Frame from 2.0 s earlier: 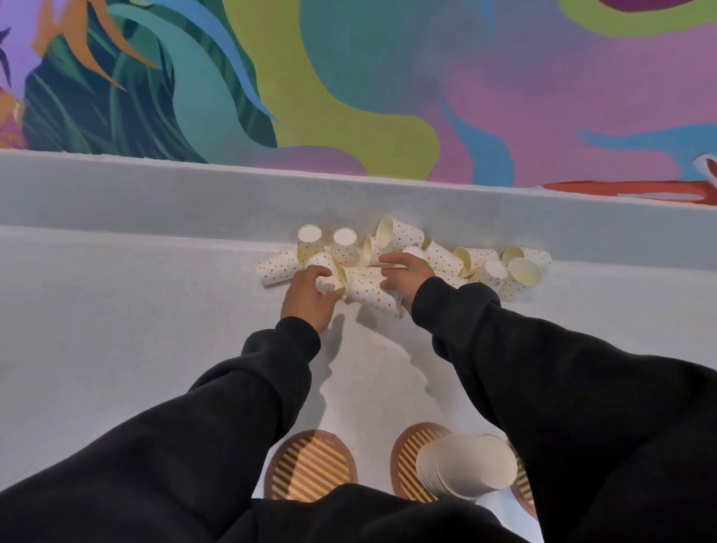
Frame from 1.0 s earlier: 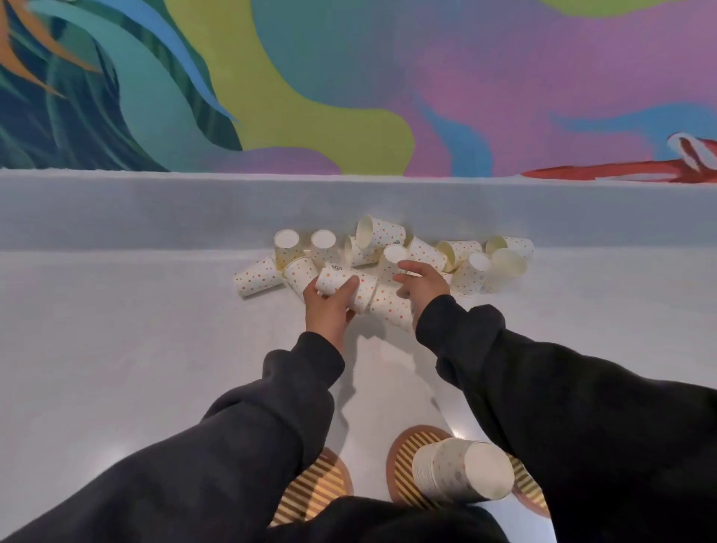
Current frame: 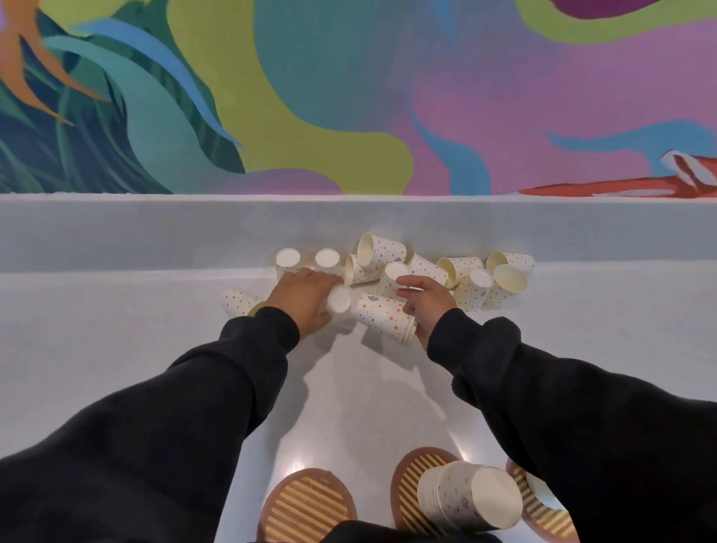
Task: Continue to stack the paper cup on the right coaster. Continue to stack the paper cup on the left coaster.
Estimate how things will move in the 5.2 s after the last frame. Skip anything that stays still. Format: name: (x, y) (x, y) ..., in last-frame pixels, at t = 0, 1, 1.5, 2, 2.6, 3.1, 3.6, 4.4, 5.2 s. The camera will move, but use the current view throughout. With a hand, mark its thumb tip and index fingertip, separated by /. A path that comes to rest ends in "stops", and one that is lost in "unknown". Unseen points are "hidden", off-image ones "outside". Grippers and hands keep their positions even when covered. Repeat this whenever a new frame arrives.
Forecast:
short stack of dotted paper cups: (397, 322) (344, 500) hidden hidden hidden hidden hidden hidden hidden
dotted paper cup: (334, 299) outside outside (308, 525) (308, 513) stops
dotted paper cup: (242, 303) (242, 303) (242, 303) (242, 303) (242, 303) (242, 303) (242, 303) (294, 315) (319, 337)
dotted paper cup: (288, 262) (288, 262) (288, 262) (288, 262) (288, 262) (288, 262) (288, 262) (288, 262) (309, 291)
left hand: (330, 310)/(342, 281) (355, 526)/(309, 442) outside/(319, 495) (313, 541)/(331, 488) outside/(324, 473) outside/(318, 471) (236, 357)/(255, 325) (287, 328)/(290, 312) (298, 275)/(298, 263)
right hand: (413, 309)/(397, 285) (351, 466)/(337, 433) outside/(316, 494) outside/(321, 478) (313, 527)/(324, 470) (310, 533)/(321, 473) (353, 399)/(356, 371) (282, 334)/(300, 295) (290, 329)/(321, 322)

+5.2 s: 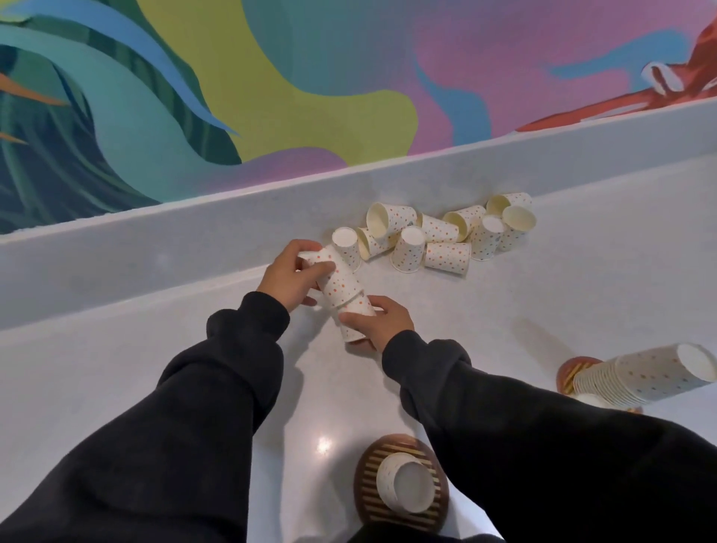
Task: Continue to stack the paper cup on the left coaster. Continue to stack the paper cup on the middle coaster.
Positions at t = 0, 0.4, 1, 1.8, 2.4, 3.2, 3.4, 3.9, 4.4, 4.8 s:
dotted paper cup: (356, 319) (365, 315) (383, 336) hidden hidden hidden hidden hidden hidden hidden
dotted paper cup: (335, 275) (362, 294) (384, 314) hidden hidden hidden hidden hidden hidden hidden
dotted paper cup: (347, 244) (347, 244) (346, 267) (401, 382) (406, 476) (399, 474) stops
left hand: (328, 262)/(321, 249) (353, 261)/(352, 263) (346, 265)/(335, 238) (417, 433)/(395, 366) (429, 527)/(424, 459) (407, 518)/(407, 453) (406, 519)/(400, 452) (343, 441)/(375, 407) (384, 255)/(389, 235) (389, 225)/(386, 228)
right hand: (335, 319)/(357, 304) (346, 305)/(367, 289) (373, 326)/(388, 310) (406, 433)/(412, 377) (408, 522)/(408, 451) (406, 513)/(401, 449) (406, 513)/(401, 447) (478, 498)/(457, 432) (477, 255)/(477, 240) (427, 251)/(424, 237)

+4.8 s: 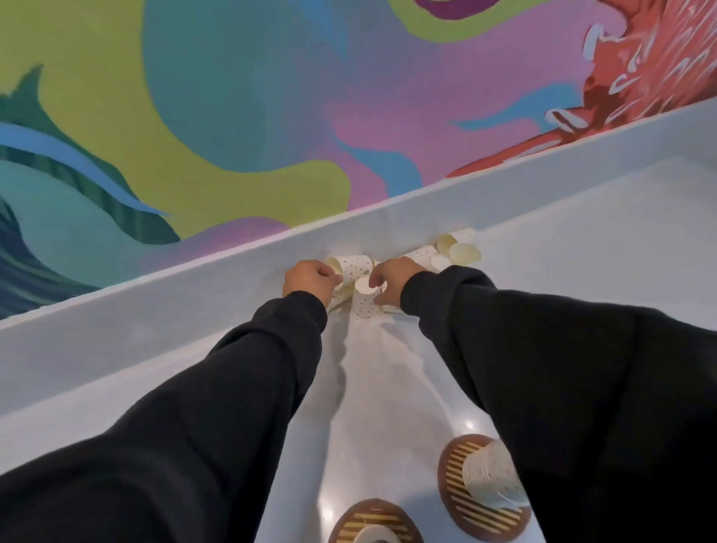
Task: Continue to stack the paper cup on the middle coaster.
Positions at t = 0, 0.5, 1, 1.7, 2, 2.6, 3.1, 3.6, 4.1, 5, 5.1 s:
dotted paper cup: (351, 268) (350, 262) (325, 296) (319, 317) (323, 326) (308, 333) hidden hidden hidden hidden hidden
dotted paper cup: (365, 296) (362, 297) (362, 285) (338, 310) (341, 318) (327, 318) hidden hidden hidden hidden hidden
dotted paper cup: (404, 305) (404, 305) (404, 305) (394, 303) (394, 307) (369, 291) (343, 295) (421, 337) (411, 397) (366, 462) (367, 477)
dotted paper cup: (341, 292) (341, 292) (341, 292) (341, 292) (341, 292) (341, 292) (341, 292) (341, 292) (357, 303) (280, 477) (273, 495)
left hand: (338, 278)/(336, 282) (332, 267)/(335, 273) (306, 311)/(311, 309) (316, 324)/(320, 324) (317, 331)/(320, 330) (298, 334)/(306, 335) (321, 316)/(327, 317) (338, 341)/(335, 340) (359, 338)/(359, 320) (299, 491)/(269, 468) (299, 509)/(268, 482)
right hand: (376, 299)/(374, 286) (379, 286)/(374, 287) (385, 283)/(386, 279) (393, 308)/(381, 291) (396, 305)/(392, 302) (383, 278)/(392, 276) (353, 289)/(365, 265) (403, 344)/(430, 319) (393, 412)/(427, 380) (358, 496)/(380, 437) (358, 512)/(380, 447)

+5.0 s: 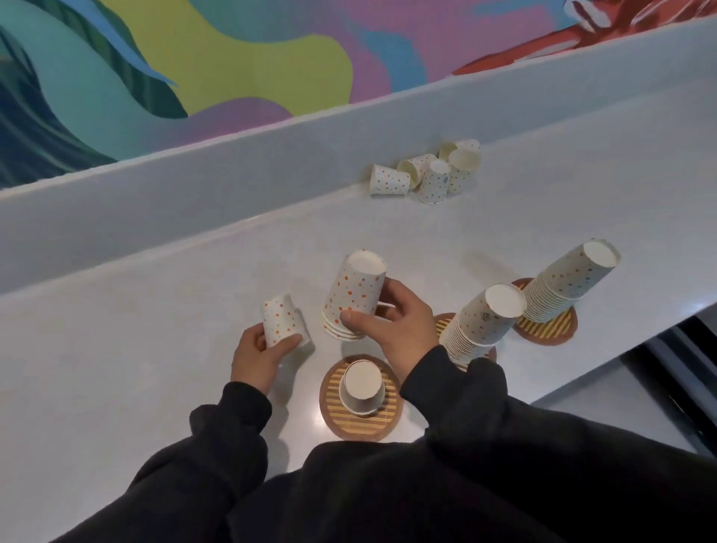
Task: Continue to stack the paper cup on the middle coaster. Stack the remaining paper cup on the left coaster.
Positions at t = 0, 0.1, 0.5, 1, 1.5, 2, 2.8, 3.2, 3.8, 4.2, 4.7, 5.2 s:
dotted paper cup: (355, 293) (355, 302) (358, 349) (373, 387) hidden hidden hidden hidden hidden hidden hidden hidden
dotted paper cup: (285, 322) (278, 329) (284, 334) (345, 370) (365, 387) (363, 387) (369, 382) stops
left hand: (300, 337)/(275, 324) (300, 344)/(275, 331) (313, 363)/(282, 320) (370, 407)/(326, 339) (372, 418)/(349, 361) (368, 422)/(353, 370) (379, 416)/(356, 368) (383, 416)/(343, 370) (511, 391)/(478, 367) (502, 371)/(448, 355) (484, 353)/(437, 342) (485, 358)/(438, 343)
right hand: (347, 312)/(368, 277) (346, 322)/(367, 282) (353, 376)/(368, 319) (358, 408)/(364, 353) (365, 414)/(368, 366) (363, 413)/(367, 362) (383, 411)/(378, 363) (485, 407)/(476, 402) (539, 374)/(528, 340) (563, 331)/(578, 300) (542, 326)/(545, 292) (543, 323)/(547, 290)

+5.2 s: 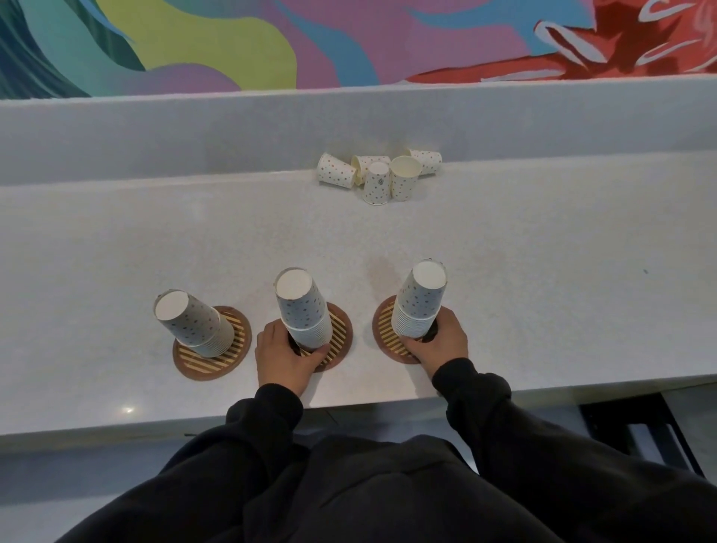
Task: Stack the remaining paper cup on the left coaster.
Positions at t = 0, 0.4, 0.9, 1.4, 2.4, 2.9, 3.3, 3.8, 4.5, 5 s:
dotted paper cup: (367, 167) (367, 167) (367, 167) (367, 167) (367, 167) (367, 167) hidden hidden (374, 172) (378, 155)
dotted paper cup: (378, 181) (378, 181) (378, 181) (378, 181) (370, 199) (373, 125) (402, 146) (397, 155) hidden hidden
left hand: (329, 349)/(293, 322) (329, 348)/(295, 319) (275, 308)/(251, 245) (347, 141)/(361, 120) (368, 195)/(376, 172) (381, 143)/(369, 119) (402, 158)/(396, 144) (406, 170)/(405, 145) (374, 185)/(375, 166) (363, 137)/(370, 134)
right hand: (397, 336)/(422, 308) (397, 340)/(422, 311) (489, 278)/(500, 238) (448, 156)/(464, 120) (397, 194)/(409, 178) (395, 191)/(409, 174) (390, 181)/(404, 166) (392, 177)/(407, 161) (407, 191)/(424, 180) (408, 198)/(422, 182)

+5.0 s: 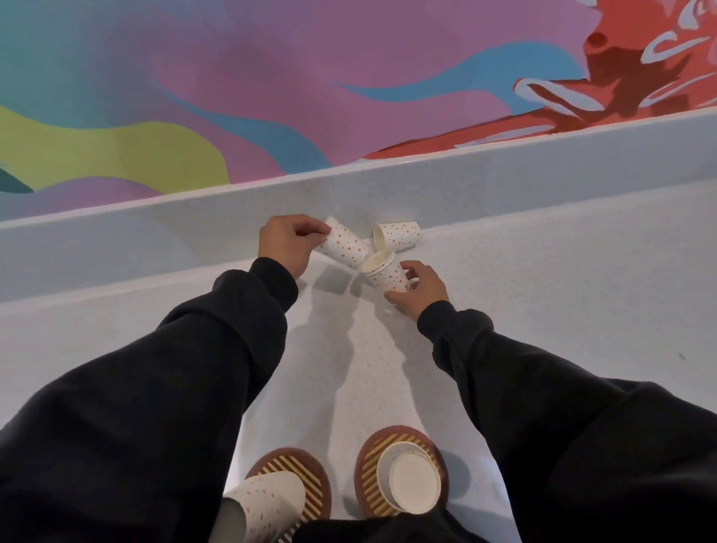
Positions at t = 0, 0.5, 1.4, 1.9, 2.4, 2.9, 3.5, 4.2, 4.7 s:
dotted paper cup: (293, 260) (293, 260) (286, 267) (313, 275) (295, 267) (294, 271) (282, 272) hidden hidden
dotted paper cup: (343, 243) (347, 267) hidden hidden hidden hidden hidden hidden hidden
dotted paper cup: (387, 274) (360, 278) (348, 288) (335, 285) (323, 272) (320, 274) (313, 274) hidden hidden
dotted paper cup: (397, 236) (397, 236) (397, 236) (397, 236) (392, 240) (390, 253) (363, 274) (203, 294) outside
left hand: (319, 237)/(327, 234) (327, 275)/(339, 268) (262, 264)/(264, 245) (306, 280)/(311, 261) (299, 271)/(291, 242) (294, 275)/(288, 250) (290, 275)/(277, 247) (131, 363)/(128, 297) outside
right hand: (384, 294)/(400, 268) (356, 300)/(369, 268) (348, 307)/(360, 278) (333, 307)/(341, 277) (378, 259)/(391, 238) (400, 267)/(391, 244) (363, 302)/(360, 266) (179, 347)/(209, 283) outside

